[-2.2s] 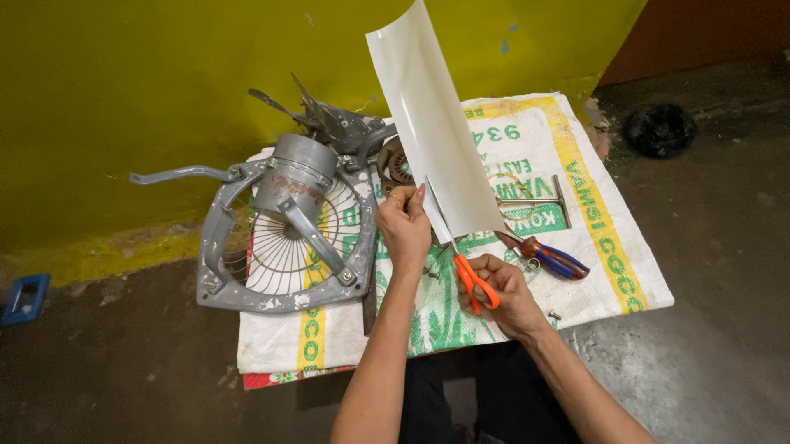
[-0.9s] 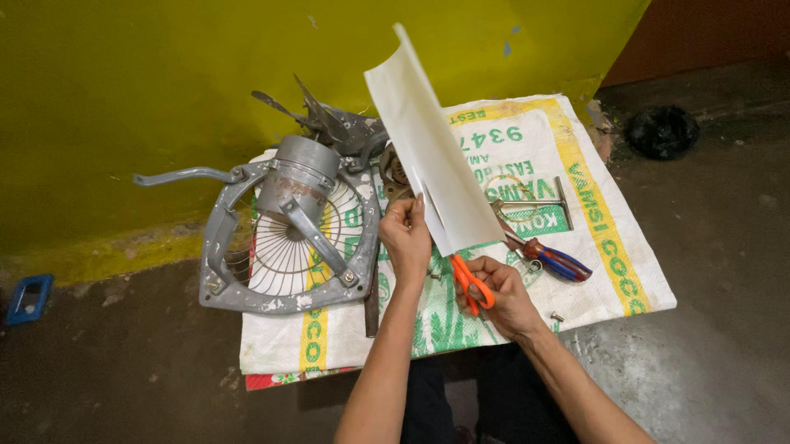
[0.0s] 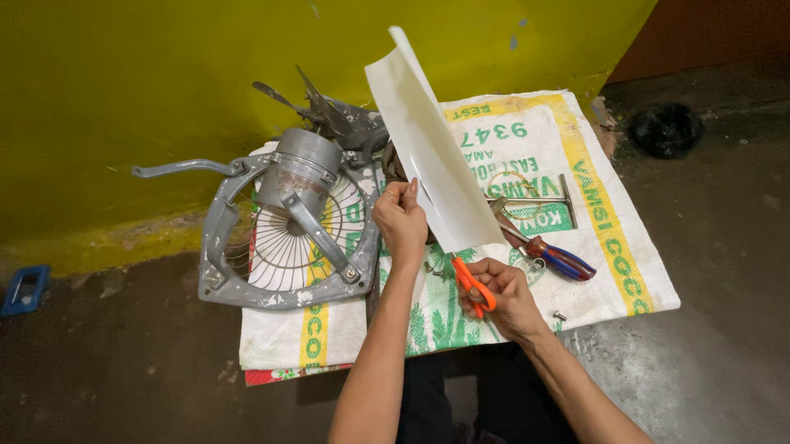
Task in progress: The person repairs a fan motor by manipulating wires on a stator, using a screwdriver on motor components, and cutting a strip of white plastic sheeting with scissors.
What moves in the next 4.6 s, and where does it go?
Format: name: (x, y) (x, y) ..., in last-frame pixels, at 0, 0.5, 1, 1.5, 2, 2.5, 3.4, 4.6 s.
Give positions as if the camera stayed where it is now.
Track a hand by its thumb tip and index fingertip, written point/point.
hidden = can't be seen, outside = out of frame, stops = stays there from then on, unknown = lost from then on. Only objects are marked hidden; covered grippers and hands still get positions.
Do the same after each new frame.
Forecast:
curled white plastic sheet: (431, 148) (444, 154) (439, 158) (438, 164) (456, 168) (439, 178) (443, 184) (450, 192)
left hand: (412, 182)/(415, 192) (425, 191)/(427, 199) (419, 193)/(422, 203) (408, 176)/(408, 190) (421, 188)/(422, 203) (412, 196)/(416, 209) (412, 201)/(418, 210) (412, 189)/(412, 203)
right hand: (469, 291)/(462, 274) (478, 282)/(467, 272) (471, 282)/(462, 271) (466, 289)/(460, 275) (475, 275)/(461, 267) (474, 280)/(457, 272) stops

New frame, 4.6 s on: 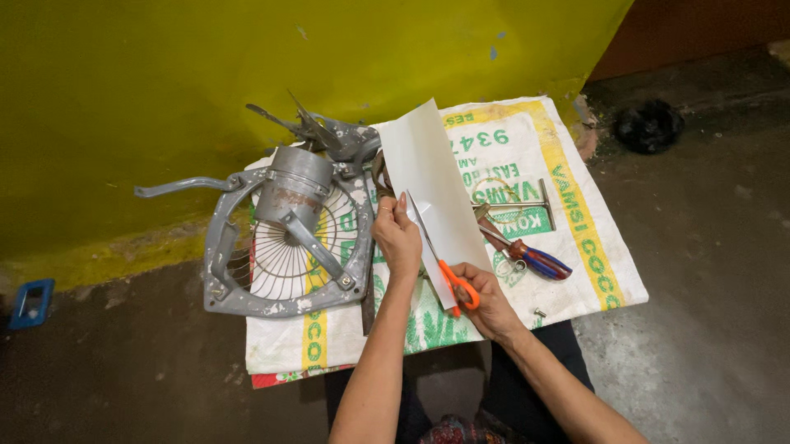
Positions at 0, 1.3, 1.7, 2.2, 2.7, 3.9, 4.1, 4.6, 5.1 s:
orange-handled scissors: (446, 269) (445, 264) (443, 263) (444, 258) (443, 257) (444, 253) (442, 244) (445, 238) (447, 228)
curled white plastic sheet: (436, 200) (438, 203) (435, 204) (441, 206) (442, 202) (443, 208) (446, 205) (453, 200) (460, 195)
left hand: (400, 197)/(401, 211) (404, 203)/(407, 218) (393, 186)/(396, 202) (398, 184)/(400, 198) (396, 183)/(400, 199) (391, 161)/(395, 174) (396, 164)/(400, 173) (402, 164)/(403, 178) (406, 163)/(408, 179)
right hand: (458, 288)/(444, 276) (451, 285)/(443, 268) (449, 288)/(441, 269) (448, 281)/(442, 261) (449, 280)/(443, 261) (448, 280)/(442, 253) (446, 270)/(438, 244) (450, 265)/(444, 241) (453, 254)/(448, 230)

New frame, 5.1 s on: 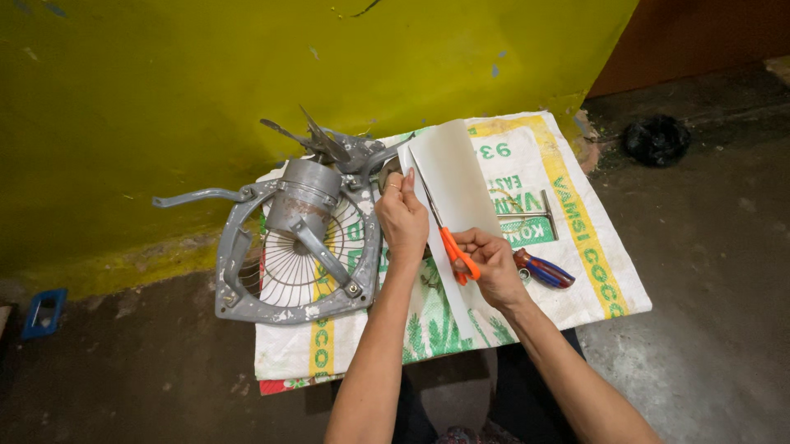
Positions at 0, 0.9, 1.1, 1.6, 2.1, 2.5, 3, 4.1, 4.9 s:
orange-handled scissors: (448, 238) (447, 222) (448, 220) (448, 219) (456, 206) (478, 208) (464, 236) (461, 243) (458, 248)
narrow white plastic strip: (441, 255) (448, 258) (449, 258) (450, 260) (452, 261) (432, 254) (439, 279) (464, 284) (462, 291)
left hand: (408, 175)/(410, 190) (419, 176)/(419, 192) (418, 179)/(420, 193) (421, 181)/(422, 195) (420, 188)/(424, 204) (408, 193)/(410, 205) (431, 218)/(419, 198) (429, 206)/(433, 201) (428, 200)/(428, 199)
right hand: (454, 263)/(450, 240) (452, 247)/(446, 225) (453, 246)/(447, 223) (452, 245)/(447, 221) (458, 230)/(459, 211) (469, 220)/(482, 209) (469, 265)/(471, 228) (466, 270)/(465, 238) (462, 274)/(462, 244)

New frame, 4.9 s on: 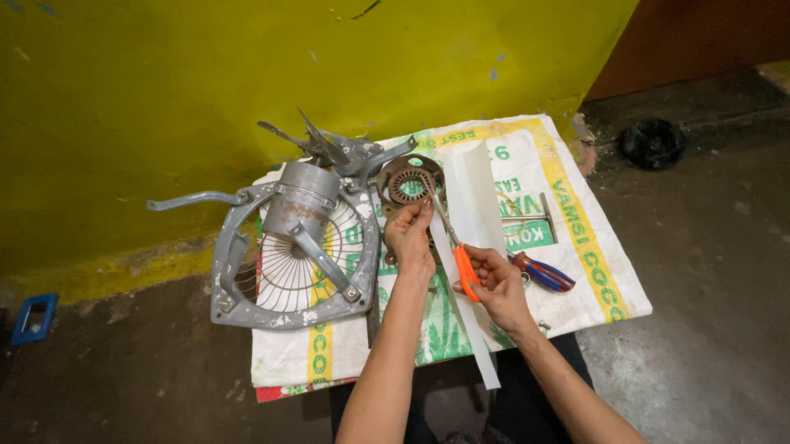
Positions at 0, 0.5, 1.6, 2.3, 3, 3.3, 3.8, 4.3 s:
orange-handled scissors: (459, 253) (459, 254) (468, 223) (465, 217) stops
narrow white plastic strip: (463, 296) (462, 293) (442, 279) (456, 254) (439, 189) (447, 175) (439, 171) (444, 189)
left hand: (429, 205)/(429, 203) (429, 204)/(427, 202) (414, 194)/(415, 201) (438, 180)/(435, 173) (408, 252)/(410, 247) (421, 252)/(415, 237) (418, 252)/(413, 239) (402, 248)/(402, 246)
right hand: (463, 279)/(463, 248) (464, 280)/(464, 249) (464, 244)/(481, 226) (449, 250)/(454, 258) (422, 271)/(436, 259) (428, 273)/(431, 261) (419, 273)/(425, 265) (411, 274)/(423, 267)

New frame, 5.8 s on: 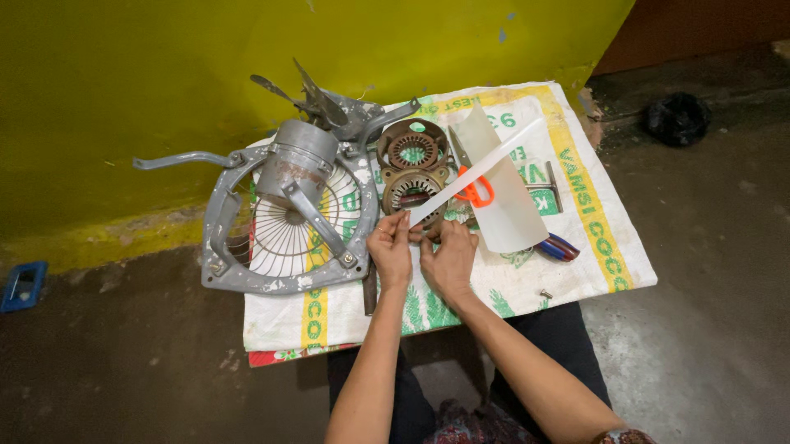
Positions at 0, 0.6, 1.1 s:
narrow white plastic strip: (475, 171) (491, 175) (491, 173)
right hand: (425, 241)/(432, 237) (427, 224)/(432, 224) (433, 221)/(447, 214)

